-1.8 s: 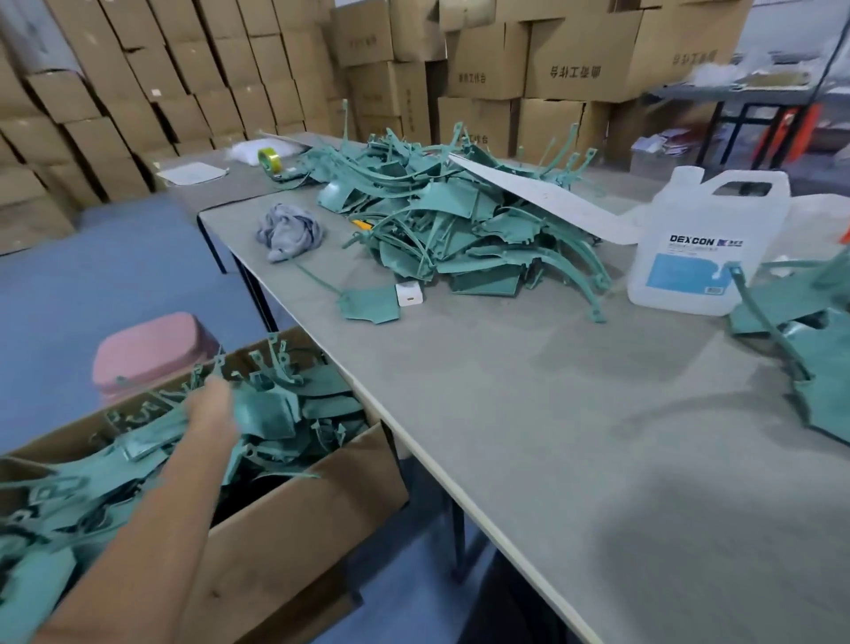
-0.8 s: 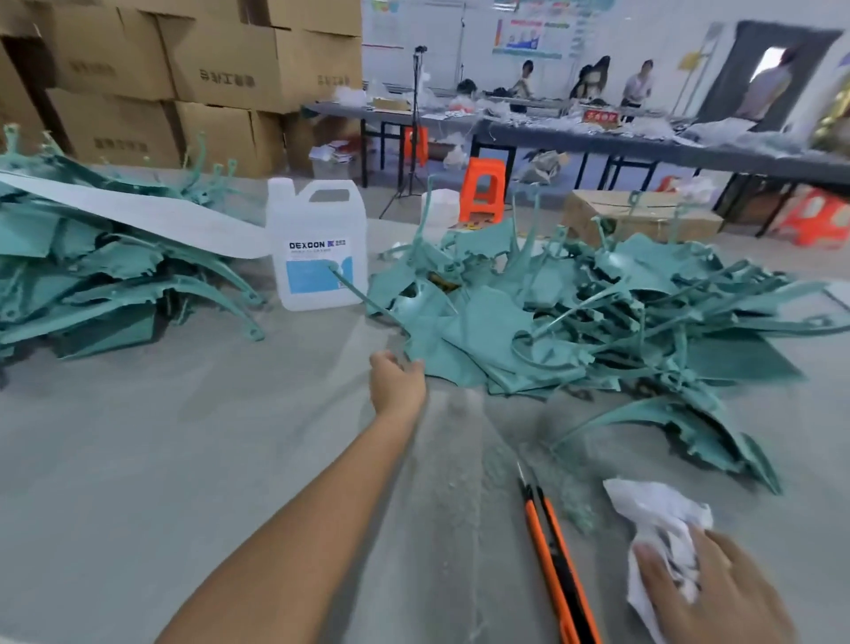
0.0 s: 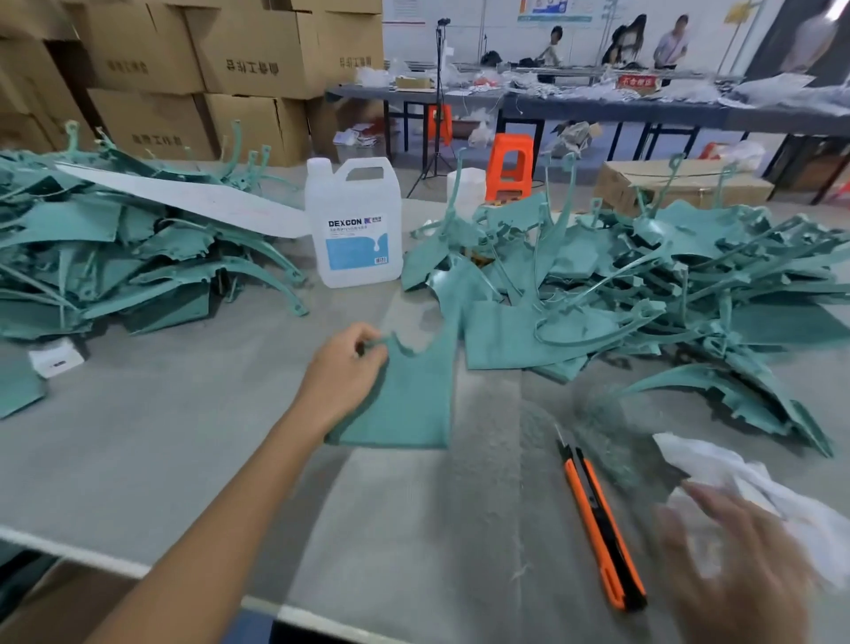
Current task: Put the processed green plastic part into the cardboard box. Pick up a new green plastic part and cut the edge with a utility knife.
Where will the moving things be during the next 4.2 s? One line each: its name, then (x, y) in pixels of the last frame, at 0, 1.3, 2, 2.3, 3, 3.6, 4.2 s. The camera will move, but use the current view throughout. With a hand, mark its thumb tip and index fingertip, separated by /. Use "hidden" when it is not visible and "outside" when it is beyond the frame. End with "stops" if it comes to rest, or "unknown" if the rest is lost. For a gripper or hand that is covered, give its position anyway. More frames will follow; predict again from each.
green plastic part: (405, 396) (397, 419) (411, 451) (406, 476) (365, 490) (373, 485) (384, 475)
orange and black utility knife: (600, 524) (502, 458) (476, 467) (503, 460) (500, 387) (446, 417) (509, 383)
left hand: (381, 347)/(382, 350) (402, 435)/(407, 425) (420, 463)/(399, 491) (405, 492)/(415, 503) (349, 506)/(375, 486) (363, 494)/(383, 479) (372, 490)/(389, 475)
right hand: (666, 491)/(683, 504) (504, 501)/(498, 452) (489, 505)/(471, 450) (516, 485)/(494, 441) (505, 392)/(487, 374) (454, 434)/(443, 390) (514, 390)/(509, 385)

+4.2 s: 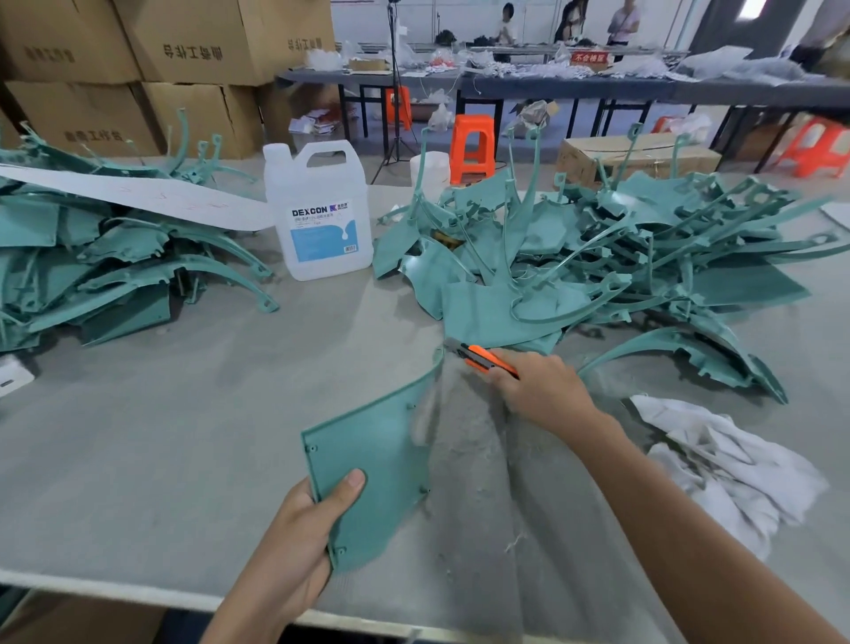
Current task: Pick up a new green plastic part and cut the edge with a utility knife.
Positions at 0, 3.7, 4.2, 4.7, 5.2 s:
green plastic part: (372, 465) hidden (323, 509) (274, 486) (272, 440)
orange and black utility knife: (489, 363) (531, 377) (546, 350) (514, 376) (527, 398)
right hand: (494, 369)/(489, 364) (538, 398)/(530, 378) (510, 383)/(520, 398) (475, 402)/(479, 413) (530, 418)/(530, 433)

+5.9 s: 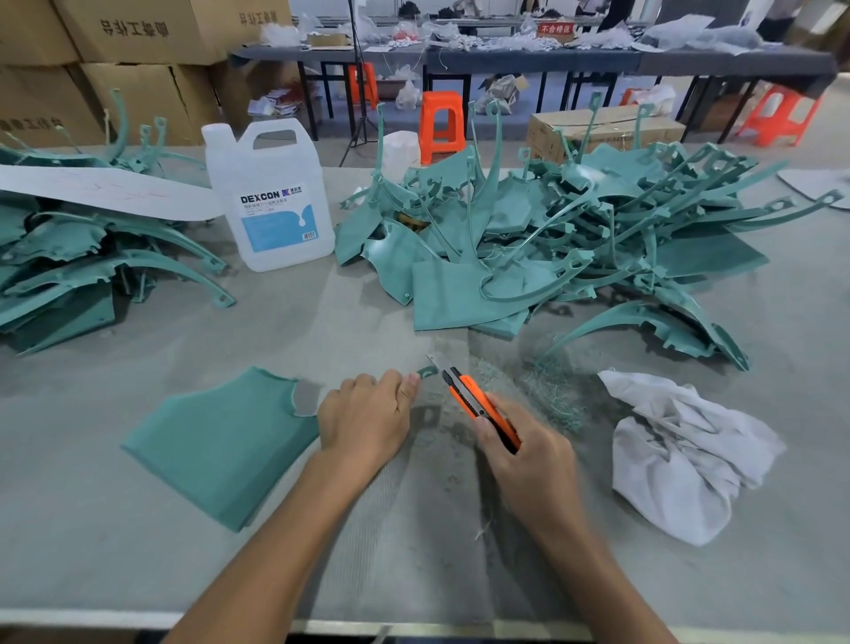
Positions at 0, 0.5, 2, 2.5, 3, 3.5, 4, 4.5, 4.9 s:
green plastic part: (226, 442) (225, 428) (232, 427) (197, 451) (264, 459) (420, 435) (430, 444) stops
orange and black utility knife: (478, 406) (483, 411) (494, 408) (521, 393) (520, 392) (482, 413) (470, 417) (473, 417) (465, 419)
left hand: (410, 376)/(394, 393) (413, 381)/(395, 394) (412, 380)/(396, 391) (328, 335)/(319, 360) (271, 408)/(243, 424) (403, 423)/(366, 399) (404, 427)/(390, 403) (402, 430)/(389, 409) (403, 436)/(390, 410)
right hand: (480, 418)/(486, 390) (487, 425)/(487, 397) (493, 420)/(502, 388) (518, 406)/(529, 383) (519, 406)/(525, 386) (481, 432)/(489, 403) (475, 432)/(468, 400) (476, 434)/(474, 403) (469, 437)/(464, 400)

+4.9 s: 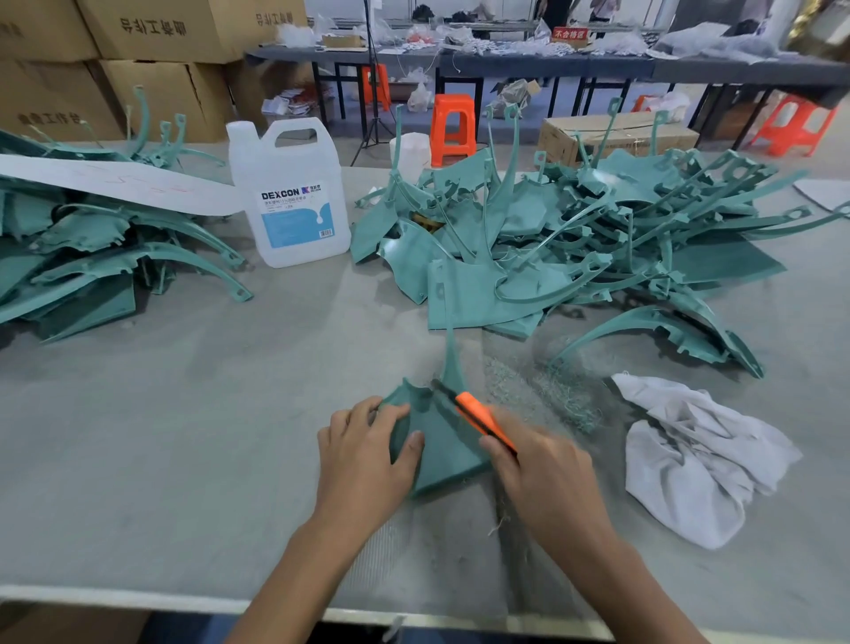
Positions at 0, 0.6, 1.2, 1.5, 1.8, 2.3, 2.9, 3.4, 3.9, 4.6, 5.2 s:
green plastic part: (444, 442) (445, 451) (450, 448) (450, 451) (450, 448) (453, 450) (462, 449) (477, 442) (349, 364) (366, 400) (373, 397)
orange and black utility knife: (481, 417) (463, 425) (482, 417) (458, 427) (465, 415) (463, 420) (467, 417) (539, 413) (573, 441) (431, 398) (432, 360)
left hand: (417, 432)/(404, 406) (445, 461)/(424, 414) (447, 462)/(423, 407) (445, 462)/(417, 437) (448, 462)/(417, 437) (445, 461)/(422, 448) (437, 454)/(422, 458) (472, 473)/(422, 457) (310, 361)/(318, 371) (365, 413)/(356, 450) (369, 414)/(355, 457)
right hand: (484, 435)/(480, 398) (465, 436)/(467, 413) (483, 435)/(479, 405) (463, 444)/(455, 402) (471, 431)/(462, 396) (470, 440)/(461, 403) (469, 436)/(460, 396) (537, 435)/(541, 395) (571, 470)/(579, 427) (442, 419)/(424, 375) (440, 368)/(420, 344)

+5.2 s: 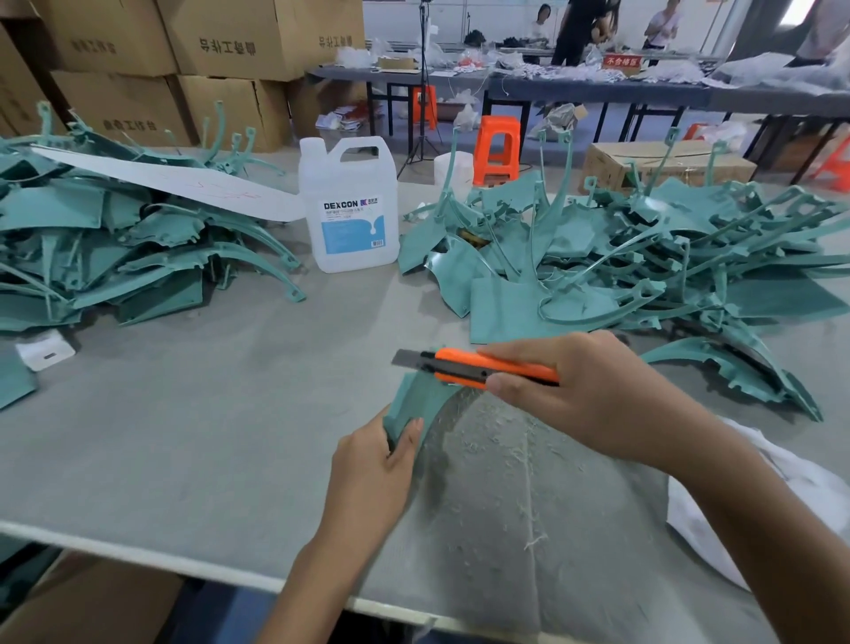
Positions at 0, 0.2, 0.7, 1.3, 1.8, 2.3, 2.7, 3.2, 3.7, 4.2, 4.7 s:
green plastic part: (418, 401) (429, 393) (417, 394) (363, 340) (380, 371) (372, 366) (381, 367) (467, 379) (454, 353) (448, 356) (448, 361)
orange and black utility knife: (485, 369) (513, 352) (541, 351) (577, 420) (495, 468) (496, 454) (499, 439) (571, 427) (574, 438) (519, 449) (530, 421)
left hand: (413, 417)/(398, 457) (419, 419)/(417, 454) (417, 425)/(406, 458) (320, 386)/(347, 314) (351, 420)/(387, 363) (338, 403)/(376, 354) (347, 410)/(384, 358) (462, 404)/(465, 381) (411, 339)/(425, 343) (410, 328)/(425, 327) (413, 333)/(427, 332)
right hand: (493, 377)/(474, 353) (521, 356)/(508, 356) (553, 361)/(536, 351) (597, 458)/(583, 413) (505, 501)/(501, 459) (517, 489)/(505, 445) (506, 471)/(496, 451) (575, 464)/(559, 441) (571, 460)/(565, 437) (522, 460)/(518, 428) (531, 425)/(523, 405)

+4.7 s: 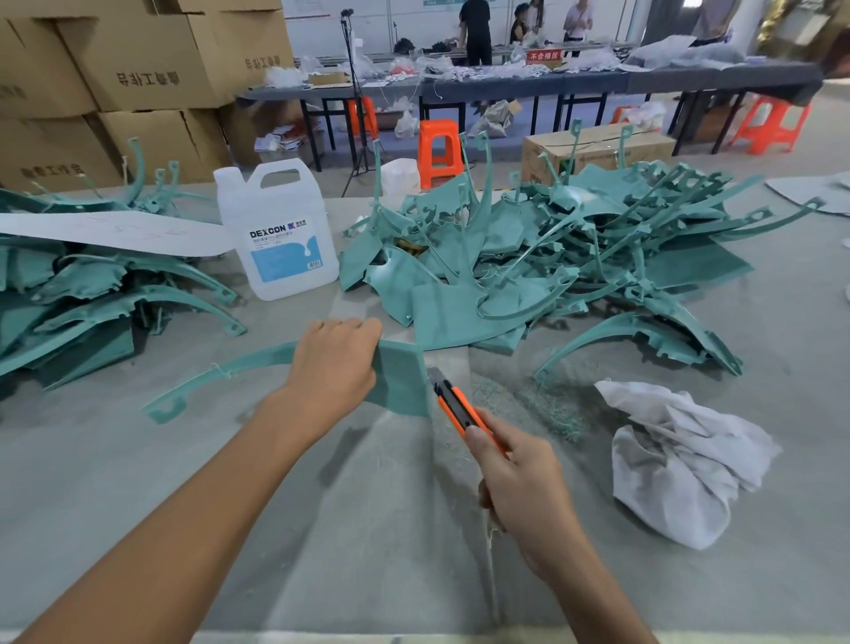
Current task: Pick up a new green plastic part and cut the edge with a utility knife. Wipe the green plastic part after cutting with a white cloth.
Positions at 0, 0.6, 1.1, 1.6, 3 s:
green plastic part: (388, 374) (388, 378) (388, 377) (387, 379) (331, 344)
orange and black utility knife: (467, 422) (468, 416) (466, 443) (505, 437) (520, 472)
white cloth: (688, 457) (688, 457) (688, 457) (688, 457) (372, 363)
left hand: (349, 352)/(362, 349) (344, 357)/(358, 354) (342, 360)/(357, 354) (338, 364)/(355, 359) (336, 358)/(404, 354)
right hand: (470, 426)/(455, 409) (476, 421)/(462, 392) (472, 451)/(452, 445) (504, 447)/(512, 436) (373, 402)/(360, 370)

